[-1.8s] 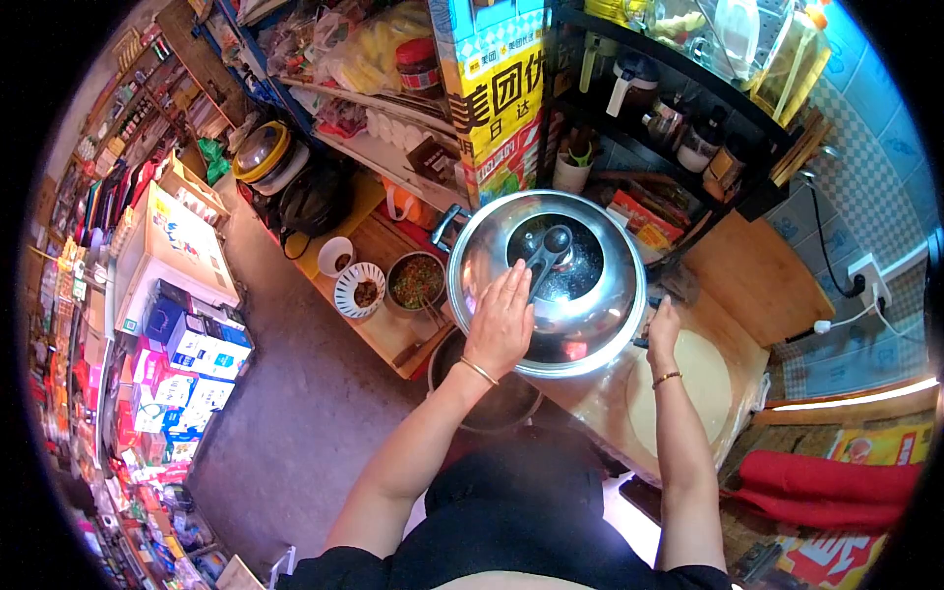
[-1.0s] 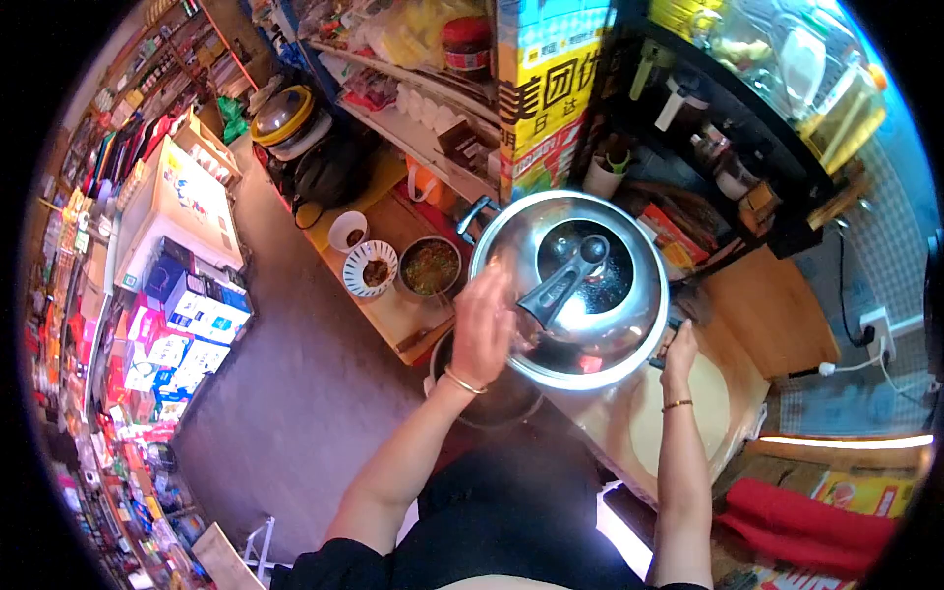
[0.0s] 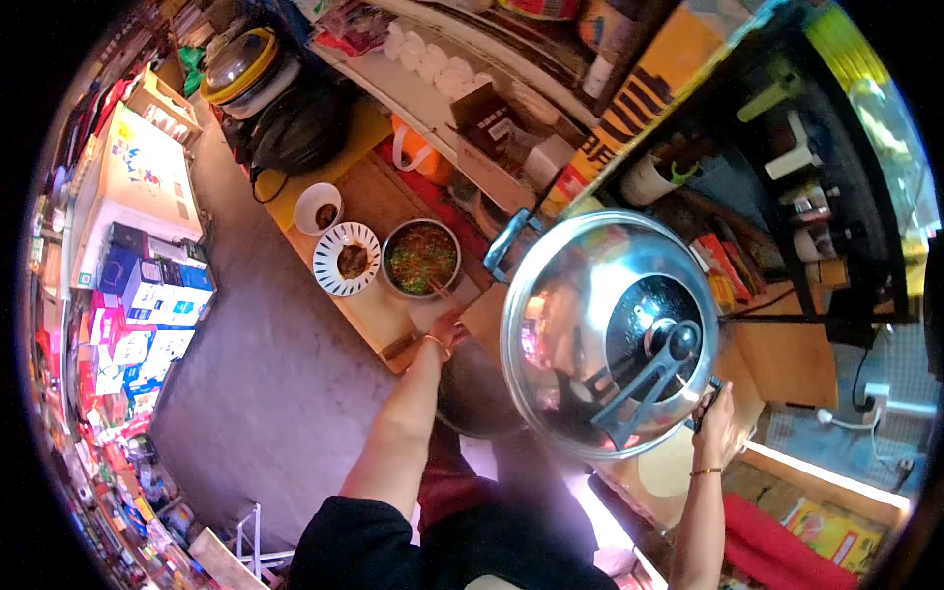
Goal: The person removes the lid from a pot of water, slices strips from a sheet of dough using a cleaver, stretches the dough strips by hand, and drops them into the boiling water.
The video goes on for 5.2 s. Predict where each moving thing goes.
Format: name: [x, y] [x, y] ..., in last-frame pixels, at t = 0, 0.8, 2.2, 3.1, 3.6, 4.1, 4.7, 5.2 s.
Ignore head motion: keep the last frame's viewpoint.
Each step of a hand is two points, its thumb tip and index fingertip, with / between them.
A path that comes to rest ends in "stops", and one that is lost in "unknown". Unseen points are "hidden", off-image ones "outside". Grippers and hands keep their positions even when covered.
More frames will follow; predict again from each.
left hand: [455, 316]/[462, 308] [680, 414]/[693, 371] [672, 417]/[692, 383] [672, 418]/[693, 384] [676, 419]/[687, 378] [493, 263]/[508, 266] [491, 220]/[503, 240] [461, 251]/[468, 263]

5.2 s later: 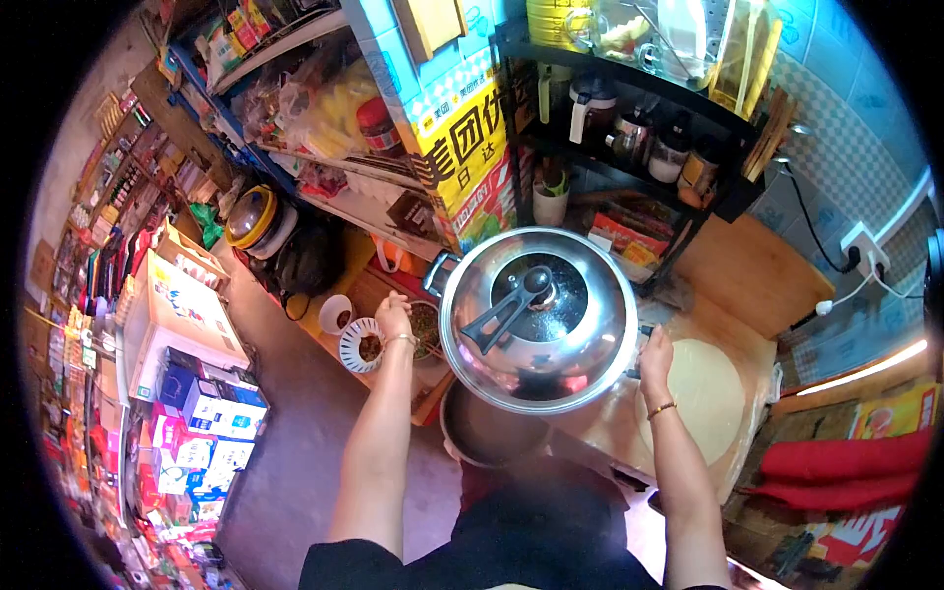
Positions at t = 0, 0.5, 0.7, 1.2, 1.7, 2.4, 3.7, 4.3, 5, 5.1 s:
left hand: [400, 287]/[408, 295] [539, 310]/[520, 281] [531, 310]/[518, 281] [533, 314]/[517, 283] stops

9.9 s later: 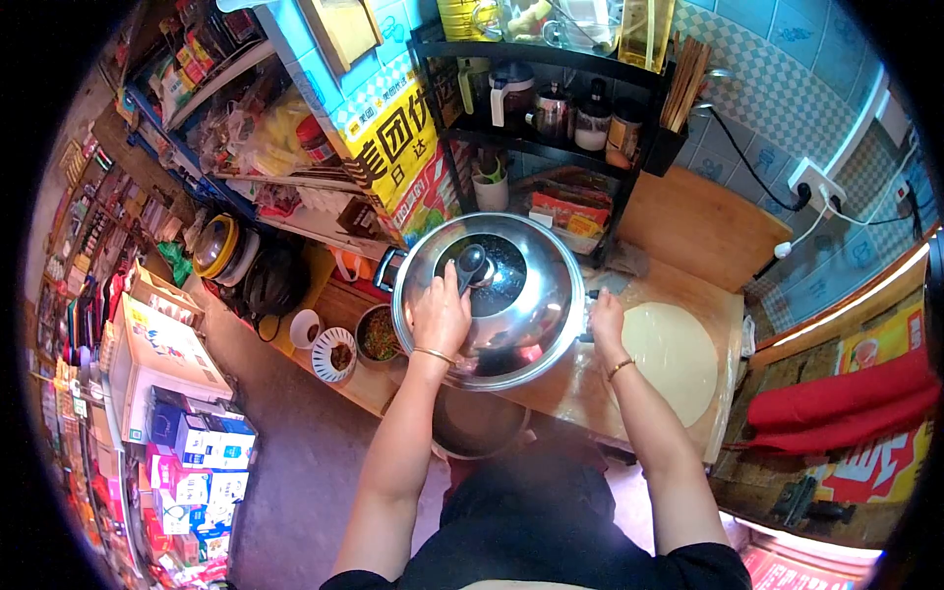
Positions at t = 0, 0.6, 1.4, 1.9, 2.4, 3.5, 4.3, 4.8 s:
steel pot lid with black handle: [490, 299] [490, 299] [490, 299] [490, 299] [486, 294] [324, 331] [471, 415] [472, 418]
left hand: [465, 292]/[448, 264] [464, 294]/[448, 263] [463, 292]/[448, 262] [464, 293]/[449, 261] [459, 290]/[444, 257] [319, 408]/[323, 395] [460, 432]/[446, 416] [408, 400]/[393, 390]
right hand: [604, 291]/[593, 305] [741, 306]/[677, 362] [852, 413]/[766, 515] [775, 370]/[711, 434] [615, 290]/[619, 282] [616, 425]/[604, 426] [611, 457]/[606, 465] [596, 470]/[594, 480]

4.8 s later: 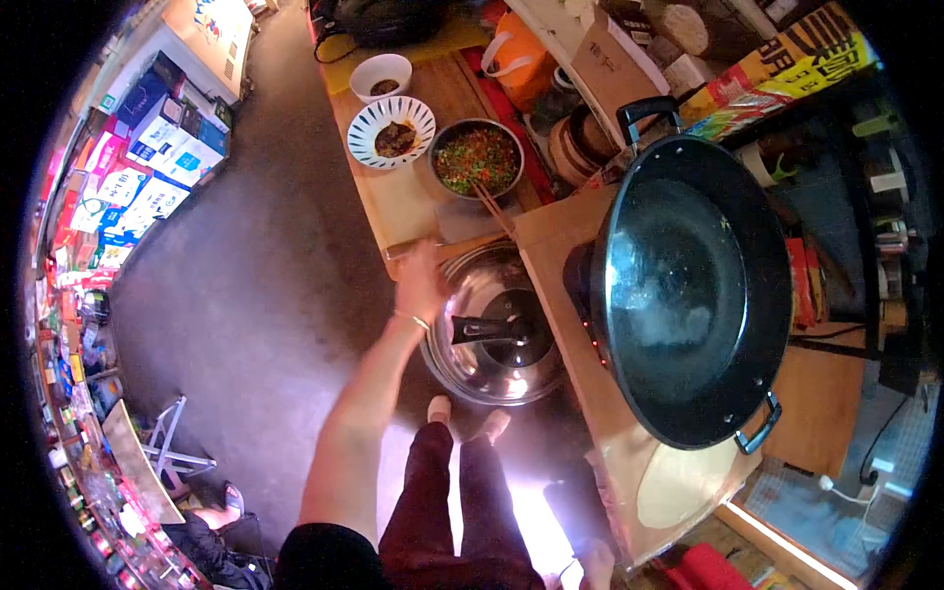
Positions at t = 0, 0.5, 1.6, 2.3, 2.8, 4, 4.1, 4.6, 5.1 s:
metal cleaver: [413, 246] [415, 268] [722, 543] [689, 524] [668, 513] [655, 522] [652, 521] [745, 518] [750, 479]
clear plastic wrap sheet: [676, 484] [676, 484] [669, 454] [664, 445] [658, 425] stops
left hand: [453, 278]/[443, 248] [372, 328]/[380, 314] [623, 475]/[620, 472] [697, 453]/[689, 443] [647, 483]/[643, 479] [643, 484]/[642, 482] [644, 484]/[643, 483] [638, 480]/[627, 474] [642, 483]/[634, 480]
right hand: [595, 538]/[581, 542] [565, 538]/[555, 537] [699, 568]/[693, 572] [690, 560]/[688, 553] [671, 544]/[672, 541] [665, 546]/[668, 544] [661, 546]/[664, 545] [727, 533]/[740, 521] [722, 507]/[734, 496]

